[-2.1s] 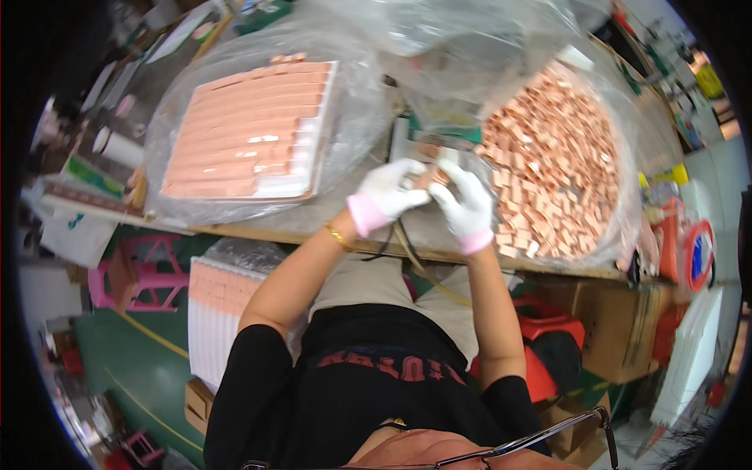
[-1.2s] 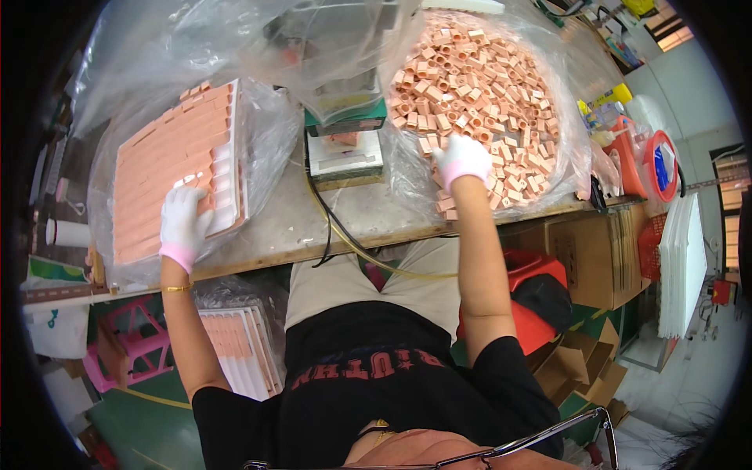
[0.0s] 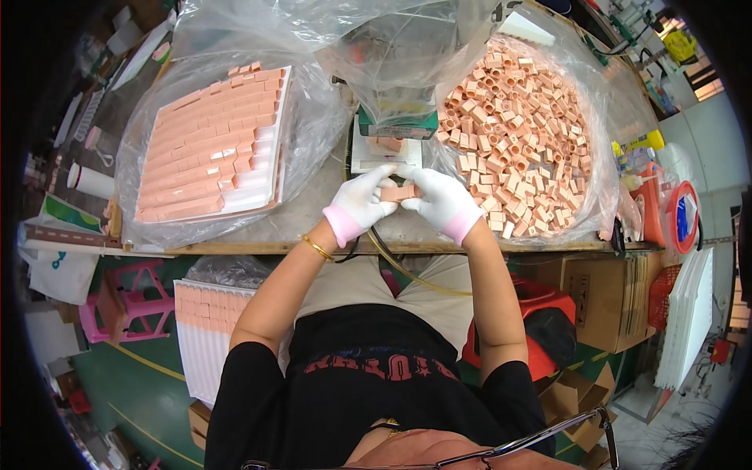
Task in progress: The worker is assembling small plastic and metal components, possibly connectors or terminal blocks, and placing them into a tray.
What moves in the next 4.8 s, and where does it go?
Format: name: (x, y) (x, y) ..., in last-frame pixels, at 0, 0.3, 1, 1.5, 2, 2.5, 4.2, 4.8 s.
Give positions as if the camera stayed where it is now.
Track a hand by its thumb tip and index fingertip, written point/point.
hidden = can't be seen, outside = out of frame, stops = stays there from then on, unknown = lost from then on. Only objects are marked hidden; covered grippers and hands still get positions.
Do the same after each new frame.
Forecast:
row of pink plastic parts: hidden hidden (377, 137) (375, 139) (367, 191) (242, 290) (195, 332) hidden
left hand: (392, 205)/(392, 168) (395, 200)/(395, 160) (367, 149)/(357, 119) (374, 151)/(358, 119) (369, 204)/(370, 179) (250, 299)/(243, 284) (201, 334)/(201, 335) (202, 259)/(191, 250)
right hand: (405, 202)/(400, 169) (403, 197)/(407, 172) (384, 150)/(395, 131) (386, 152)/(392, 135) (383, 208)/(386, 184) (387, 213)/(385, 190) (308, 266)/(297, 237) (324, 268)/(318, 240)

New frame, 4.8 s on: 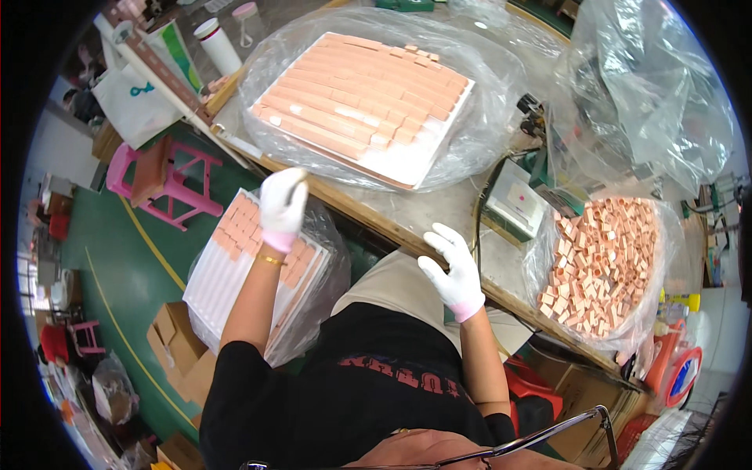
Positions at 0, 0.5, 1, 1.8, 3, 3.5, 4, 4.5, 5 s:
short pink plastic base: hidden (346, 146) (494, 220) (502, 233) hidden hidden hidden hidden hidden
pink plastic sleeve: hidden (564, 274) (526, 236) (512, 235) (522, 192) (522, 192) (522, 192) hidden hidden
short pink plastic base: hidden hidden hidden hidden (337, 118) (480, 207) (492, 223) hidden hidden
pink plastic sleeve: hidden hidden hidden hidden (559, 244) (492, 217) (501, 229) (524, 197) hidden
left hand: (298, 187)/(294, 172) (339, 151)/(355, 137) (483, 207)/(493, 206) (491, 222)/(508, 231) (341, 136)/(345, 111) (472, 208)/(483, 199) (485, 222)/(503, 223) (307, 114)/(299, 99) (264, 115)/(253, 110)
right hand: (421, 264)/(430, 237) (560, 272)/(571, 265) (526, 247)/(535, 226) (500, 245)/(512, 222) (553, 248)/(560, 239) (501, 236)/(507, 212) (491, 238)/(511, 219) (521, 207)/(529, 202) (548, 241)/(557, 233)

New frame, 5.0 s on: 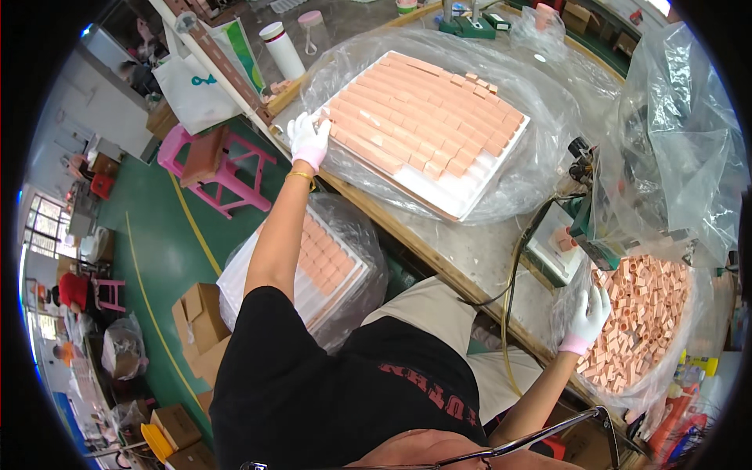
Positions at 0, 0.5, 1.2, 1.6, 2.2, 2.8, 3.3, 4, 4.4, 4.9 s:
short pink plastic base: hidden hidden (425, 176) (521, 263) (525, 277) hidden hidden hidden hidden hidden
pink plastic sleeve: hidden hidden hidden (594, 284) (532, 282) hidden hidden hidden hidden hidden
row of short pink plastic bases: (355, 143) (403, 174) (459, 203) (459, 203) (459, 203) hidden hidden hidden hidden hidden
short pink plastic base: hidden hidden hidden hidden hidden (436, 195) (526, 261) (551, 271) hidden hidden
pink plastic sleeve: hidden hidden hidden hidden hidden hidden (589, 290) (556, 279) hidden hidden
left hand: (326, 125)/(315, 118) (366, 150)/(352, 141) (434, 185)/(428, 165) (514, 251)/(524, 250) (524, 267)/(529, 262) (430, 201)/(444, 189) (522, 248)/(529, 252) (544, 256)/(553, 264) (543, 222)/(550, 198) (541, 219)/(548, 194)
right hand: (582, 293)/(593, 287) (560, 292)/(571, 283) (592, 275)/(603, 277) (588, 288)/(596, 281) (523, 288)/(539, 271) (578, 265)/(586, 270) (584, 294)/(592, 286) (548, 284)/(565, 274) (558, 248)/(567, 246) (560, 254)/(569, 250)

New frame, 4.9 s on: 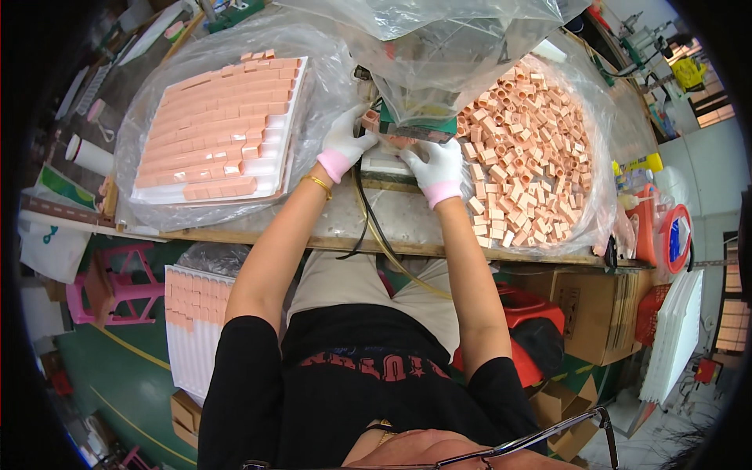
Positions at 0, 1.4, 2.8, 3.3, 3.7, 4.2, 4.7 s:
row of pink plastic parts: (391, 135) (197, 323) (222, 334) hidden hidden hidden hidden
short pink plastic base: hidden hidden hidden hidden hidden (188, 190) (286, 171)
left hand: (373, 135)/(367, 109) (201, 322)/(199, 318) (233, 330)/(216, 331) (197, 321)/(187, 321) (187, 256)/(169, 251) (196, 191)/(186, 189) (296, 182)/(284, 163)
right hand: (408, 154)/(416, 145) (367, 221)/(361, 195) (312, 278)/(301, 251) (314, 275)/(306, 249) (333, 273)/(329, 246) (458, 182)/(464, 172) (460, 156)/(466, 147)

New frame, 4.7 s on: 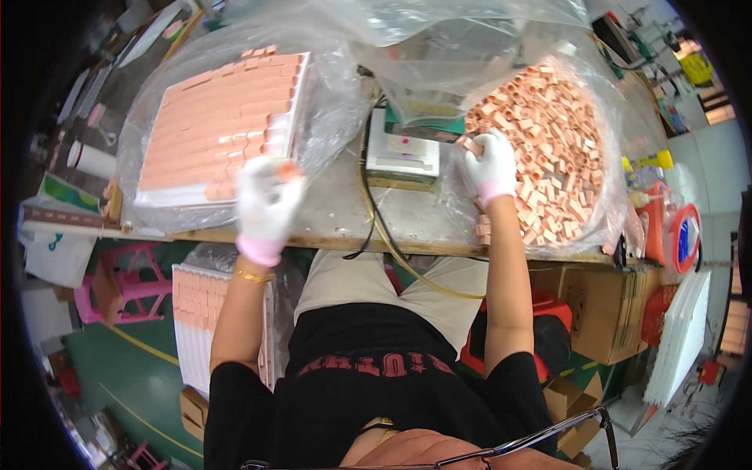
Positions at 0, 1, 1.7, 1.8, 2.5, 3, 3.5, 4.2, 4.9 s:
pink plastic sleeve: (472, 146) (414, 142) (403, 142) (403, 142) (403, 142) hidden hidden hidden hidden
short pink plastic base: hidden (263, 184) (257, 185) (258, 187) (394, 185) hidden hidden hidden hidden
pink plastic sleeve: hidden hidden (460, 162) (441, 176) (401, 188) (424, 145) hidden hidden hidden
short pink plastic base: hidden hidden hidden hidden hidden hidden (204, 186) (392, 185) hidden
pink plastic sleeve: hidden hidden hidden hidden hidden hidden hidden (408, 184) (428, 158)
left hand: (299, 182)/(286, 163) (262, 192)/(265, 166) (249, 192)/(250, 175) (255, 190)/(255, 173) (382, 175)/(397, 170) (229, 178)/(209, 171) (219, 181)/(202, 184) (384, 176)/(392, 175) (314, 197)/(313, 180)
right hand: (470, 151)/(476, 142) (407, 147)/(416, 135) (459, 171)/(466, 161) (439, 184)/(443, 170) (400, 200)/(410, 172) (419, 151)/(435, 146) (491, 187)/(502, 186) (412, 195)/(415, 170) (413, 170)/(430, 159)

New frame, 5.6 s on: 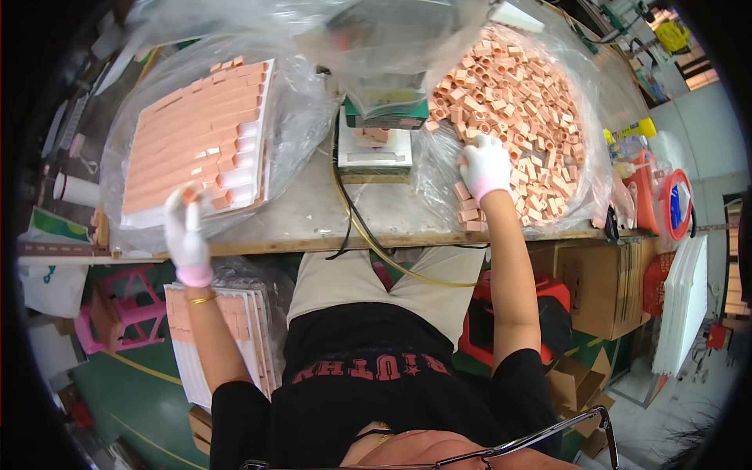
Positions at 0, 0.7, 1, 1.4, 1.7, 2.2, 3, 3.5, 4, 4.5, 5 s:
short pink plastic base: (189, 195) (378, 175) hidden hidden hidden hidden hidden hidden hidden hidden hidden
pink plastic sleeve: (463, 161) (389, 173) (392, 134) hidden hidden hidden hidden hidden hidden hidden hidden
short pink plastic base: hidden (220, 199) (220, 199) (227, 195) (213, 197) (371, 191) hidden hidden hidden hidden hidden
pink plastic sleeve: hidden hidden hidden (472, 191) (451, 182) (389, 191) (406, 134) hidden hidden hidden hidden
left hand: (194, 204)/(187, 184) (364, 172)/(369, 156) (341, 143)/(326, 121) (237, 198)/(228, 183) (220, 205)/(208, 193) (365, 188)/(367, 179) (355, 132)/(334, 101) (352, 138)/(343, 109) (352, 140)/(343, 112) (353, 137)/(345, 112) (356, 134)/(348, 109)
right hand: (465, 160)/(468, 150) (383, 187)/(388, 167) (396, 145)/(405, 136) (464, 187)/(471, 173) (454, 183)/(456, 177) (392, 199)/(387, 178) (399, 146)/(409, 132) (373, 140)/(383, 118) stops

